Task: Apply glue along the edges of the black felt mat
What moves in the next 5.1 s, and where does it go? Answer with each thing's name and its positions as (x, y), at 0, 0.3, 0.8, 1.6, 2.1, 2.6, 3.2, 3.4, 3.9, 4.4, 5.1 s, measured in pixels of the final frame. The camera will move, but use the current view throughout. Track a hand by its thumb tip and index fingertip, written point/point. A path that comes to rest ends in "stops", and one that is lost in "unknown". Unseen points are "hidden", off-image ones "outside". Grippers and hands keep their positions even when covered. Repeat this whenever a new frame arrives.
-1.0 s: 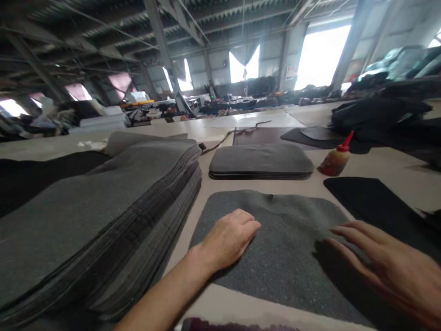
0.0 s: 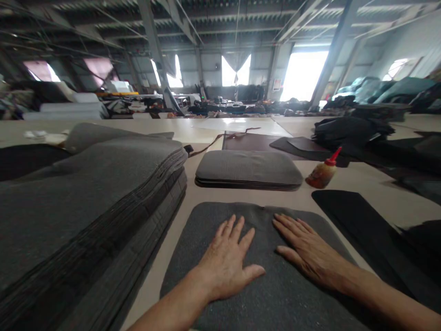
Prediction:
left hand: (265, 271)/(254, 231) (262, 271)/(248, 223) (261, 272)/(248, 223) (251, 252)/(252, 232) (245, 247)/(249, 230) (245, 248)/(248, 229) (254, 245)/(255, 237) (257, 235)/(265, 232) (272, 247)/(262, 216) unknown
right hand: (278, 248)/(274, 223) (266, 253)/(258, 225) (260, 232)/(255, 210) (282, 284)/(272, 249) (273, 261)/(264, 231) (290, 231)/(293, 211) (272, 243)/(265, 221) (265, 236)/(257, 225) (269, 209)/(264, 204) (262, 209)/(263, 209) (263, 205)/(265, 209)

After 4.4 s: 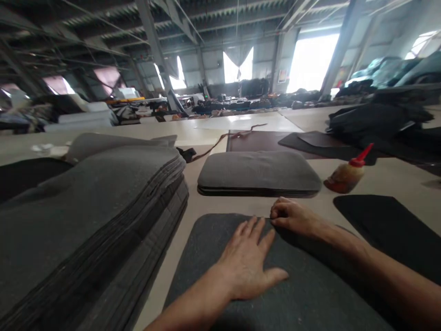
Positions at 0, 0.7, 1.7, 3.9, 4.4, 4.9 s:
gray felt mat: (276, 274) (276, 274) (276, 274) (276, 274) (279, 240) (284, 196)
right hand: (274, 221)/(274, 221) (275, 218)/(278, 222) (274, 237)/(265, 219) unknown

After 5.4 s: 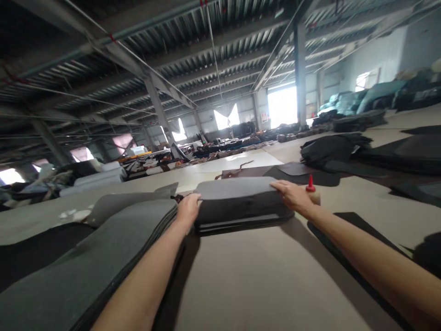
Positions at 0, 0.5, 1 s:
gray felt mat: (240, 193) (241, 204) (241, 204)
left hand: (204, 201)/(201, 196) (208, 224)/(205, 217) (207, 228)/(205, 219)
right hand: (281, 189)/(270, 185) (282, 210)/(272, 208) (289, 216)/(274, 207)

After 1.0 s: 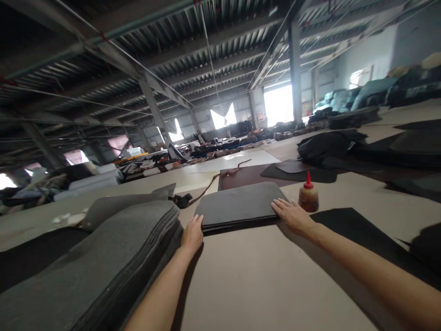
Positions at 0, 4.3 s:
left hand: (205, 227)/(203, 218) (198, 213)/(197, 212)

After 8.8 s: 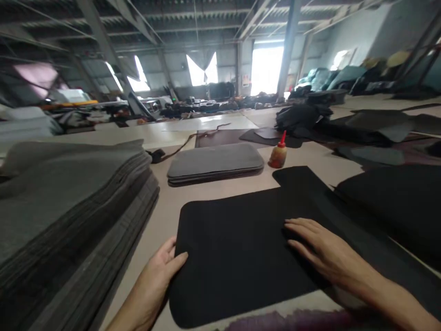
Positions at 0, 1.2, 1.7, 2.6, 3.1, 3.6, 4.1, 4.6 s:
black felt mat: (245, 253) (235, 235) stops
glue bottle with red nozzle: (278, 154) (278, 154) (263, 167) (203, 221) (170, 245) (151, 265) (146, 272) (164, 217)
left hand: (191, 250)/(186, 234) (238, 256)/(245, 240) unknown
right hand: (290, 240)/(281, 228) (283, 162)/(290, 155) unknown

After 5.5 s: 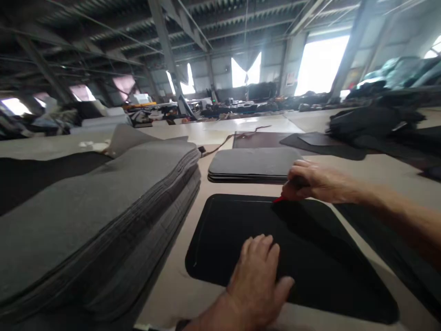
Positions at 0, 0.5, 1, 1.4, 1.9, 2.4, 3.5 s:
glue bottle with red nozzle: (296, 188) (360, 198) (391, 211) outside outside (278, 269) (342, 189)
left hand: (303, 289)/(286, 250) (264, 255)/(262, 241) (245, 226)/(234, 215) (246, 225)/(233, 213) (247, 225)/(233, 214) (239, 214)/(237, 208) (238, 211)/(237, 205)
right hand: (297, 193)/(292, 185) (358, 198)/(357, 192) (391, 213)/(386, 204) outside outside (286, 276)/(280, 267) (357, 188)/(348, 185)

